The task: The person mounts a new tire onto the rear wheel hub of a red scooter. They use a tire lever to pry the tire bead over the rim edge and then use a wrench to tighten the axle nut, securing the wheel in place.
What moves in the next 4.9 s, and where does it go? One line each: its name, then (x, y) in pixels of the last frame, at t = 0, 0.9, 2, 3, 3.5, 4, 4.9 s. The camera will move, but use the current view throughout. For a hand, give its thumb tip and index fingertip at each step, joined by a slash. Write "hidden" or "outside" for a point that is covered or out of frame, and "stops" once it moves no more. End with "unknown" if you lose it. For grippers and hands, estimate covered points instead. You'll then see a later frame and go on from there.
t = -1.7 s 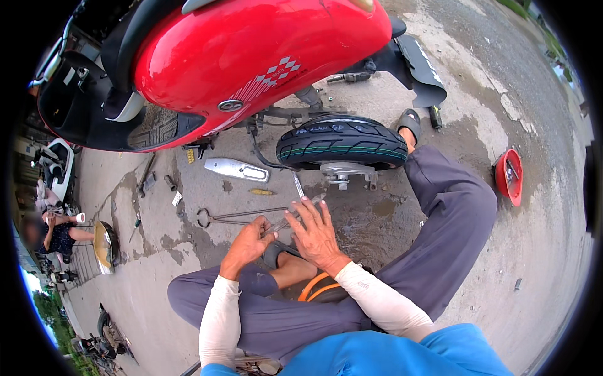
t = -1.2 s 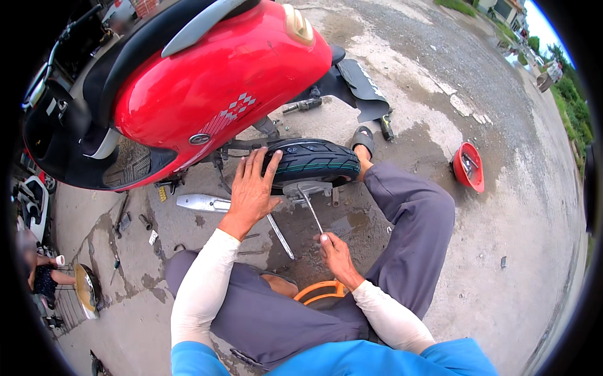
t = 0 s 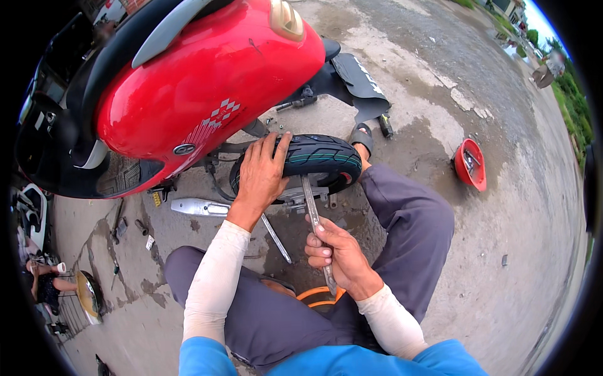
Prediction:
dark flat tire lever: (318, 232) (329, 147) (243, 115) (221, 137) (270, 122) (278, 111) (271, 114)
shiny curved tire lever: (275, 237) (275, 237) (271, 235) (287, 252) (328, 236) (310, 212) (356, 207)
left hand: (282, 177)/(287, 133) (282, 173)/(276, 136) (285, 168)/(270, 130) (275, 171)/(263, 137) (288, 166)/(273, 139) (289, 163)/(274, 138) (288, 168)/(274, 134)
right hand: (315, 226)/(307, 225) (323, 143)/(319, 142) (283, 251)/(288, 247) (297, 272)/(297, 273) (327, 234)/(313, 237) (314, 202)/(301, 203) (359, 219)/(358, 231)

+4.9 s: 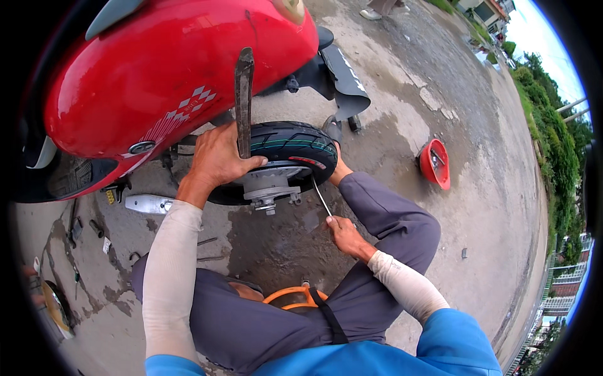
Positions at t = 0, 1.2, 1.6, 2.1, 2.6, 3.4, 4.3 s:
dark flat tire lever: (244, 103) (222, 100) (220, 104) (221, 105) (245, 119) (186, 122) (162, 142)
shiny curved tire lever: (324, 204) (344, 167) (344, 166) (336, 168) (354, 207) (251, 198) (222, 233)
black scooter tire with green stripes: (280, 147) (260, 142) (272, 143) (268, 143) (278, 145) (275, 144) (272, 149)
left hand: (260, 165)/(245, 126) (247, 163)/(234, 126) (250, 162)/(235, 128) (251, 165)/(234, 131) (260, 166)/(244, 136) (245, 168)/(231, 136) (242, 176)/(230, 139)
right hand: (329, 218)/(327, 229) (356, 166)/(363, 163) (356, 166)/(360, 164) (359, 170)/(362, 169) (379, 230)/(388, 223) (275, 212)/(272, 211) (224, 251)/(217, 264)

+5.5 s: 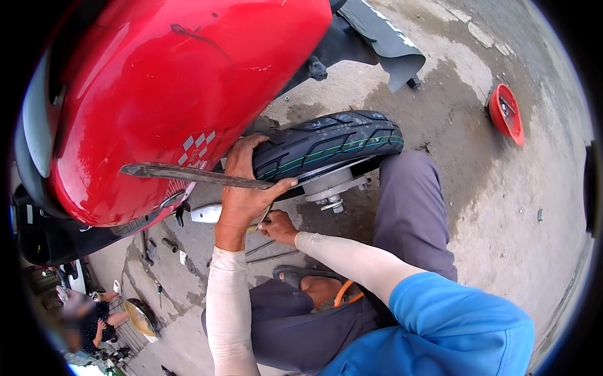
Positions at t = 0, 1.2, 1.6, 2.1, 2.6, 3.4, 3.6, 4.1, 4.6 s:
dark flat tire lever: (196, 175) (219, 176) (223, 171) (245, 163) (317, 211) (350, 267) (346, 243) (305, 199) (311, 216)
shiny curved tire lever: (264, 216) (278, 228) stops
left hand: (293, 182)/(262, 137) (289, 183)/(258, 137) (292, 182)/(262, 136) (301, 183)/(268, 136) (275, 192)/(258, 149) (279, 188)/(261, 155) stops
right hand: (257, 226)/(261, 229) (308, 231)/(309, 207) (350, 158)/(331, 116) (324, 193)/(309, 125) (299, 209)/(294, 199) (362, 236)/(340, 249) (358, 253)/(352, 244) (326, 211)/(321, 204) (328, 237)/(326, 218)

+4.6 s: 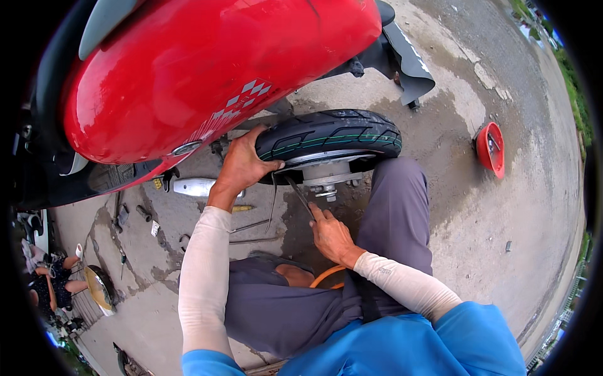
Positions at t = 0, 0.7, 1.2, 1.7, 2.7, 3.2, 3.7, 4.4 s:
dark flat tire lever: (303, 202) (287, 215) (264, 206) (267, 200) stops
left hand: (281, 167)/(270, 135) (276, 173)/(266, 142) (282, 173)/(271, 137) (278, 164)/(264, 122) (284, 166)/(275, 118) (293, 161)/(284, 127) (297, 167)/(284, 121) (290, 167)/(281, 120)
right hand: (313, 227)/(313, 210) (284, 231)/(290, 231) (249, 218)/(257, 224) (254, 206)/(260, 209) (274, 231)/(276, 216) (353, 154)/(346, 111) (350, 157)/(351, 114) (354, 157)/(353, 117)

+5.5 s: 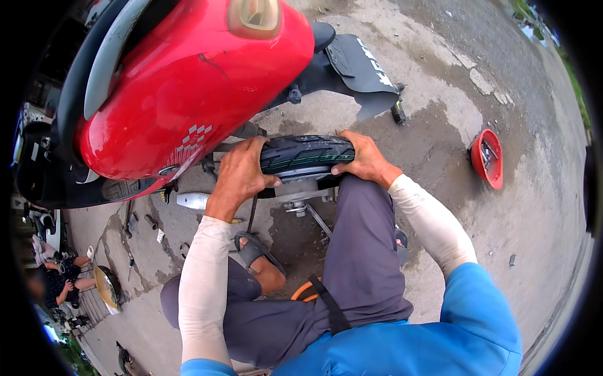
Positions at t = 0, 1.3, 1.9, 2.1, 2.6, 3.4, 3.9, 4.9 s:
left hand: (275, 183)/(266, 141) (277, 182)/(266, 153) (271, 177)/(260, 145) (276, 177)/(266, 147) (274, 181)/(264, 141) (289, 177)/(289, 133) (304, 171)/(298, 146) (307, 172)/(304, 140)
right hand: (337, 171)/(337, 144) (318, 173)/(314, 141) (323, 174)/(316, 138) (337, 169)/(335, 137) (330, 170)/(331, 141) (331, 174)/(330, 141) (336, 188)/(347, 162) (322, 224)/(327, 219)

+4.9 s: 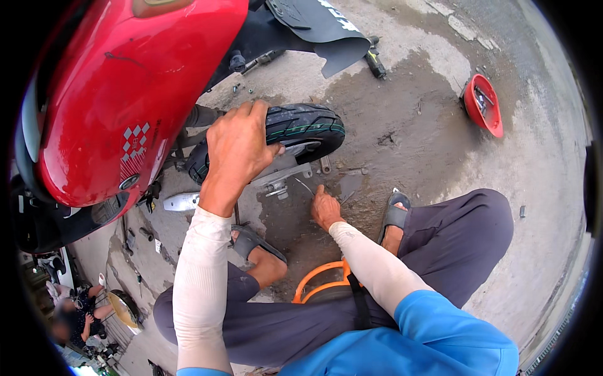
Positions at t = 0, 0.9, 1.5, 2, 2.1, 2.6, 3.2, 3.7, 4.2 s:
shiny curved tire lever: (310, 191) (335, 212) (330, 169) (287, 159) (283, 161) (316, 154) (361, 214) (357, 252) (316, 245)
black scooter tire with green stripes: (278, 130) (274, 130) (260, 134) (255, 135) (253, 135) (253, 133) (263, 132) (263, 128) (258, 128)
left hand: (275, 149)/(264, 114) (279, 139)/(264, 116) (286, 132)/(273, 108) (286, 130)/(277, 109) (284, 127)/(278, 107) (287, 124)/(281, 103) (273, 136)/(272, 96) (234, 166)/(208, 134) (242, 159)/(219, 132)
right hand: (314, 200)/(318, 194) (330, 206)/(328, 196) (352, 173)/(350, 165) (322, 155)/(326, 153) (317, 153)/(321, 151) (349, 150)/(356, 148) (372, 228)/(368, 221) (357, 235)/(353, 221) (330, 251)/(334, 229)

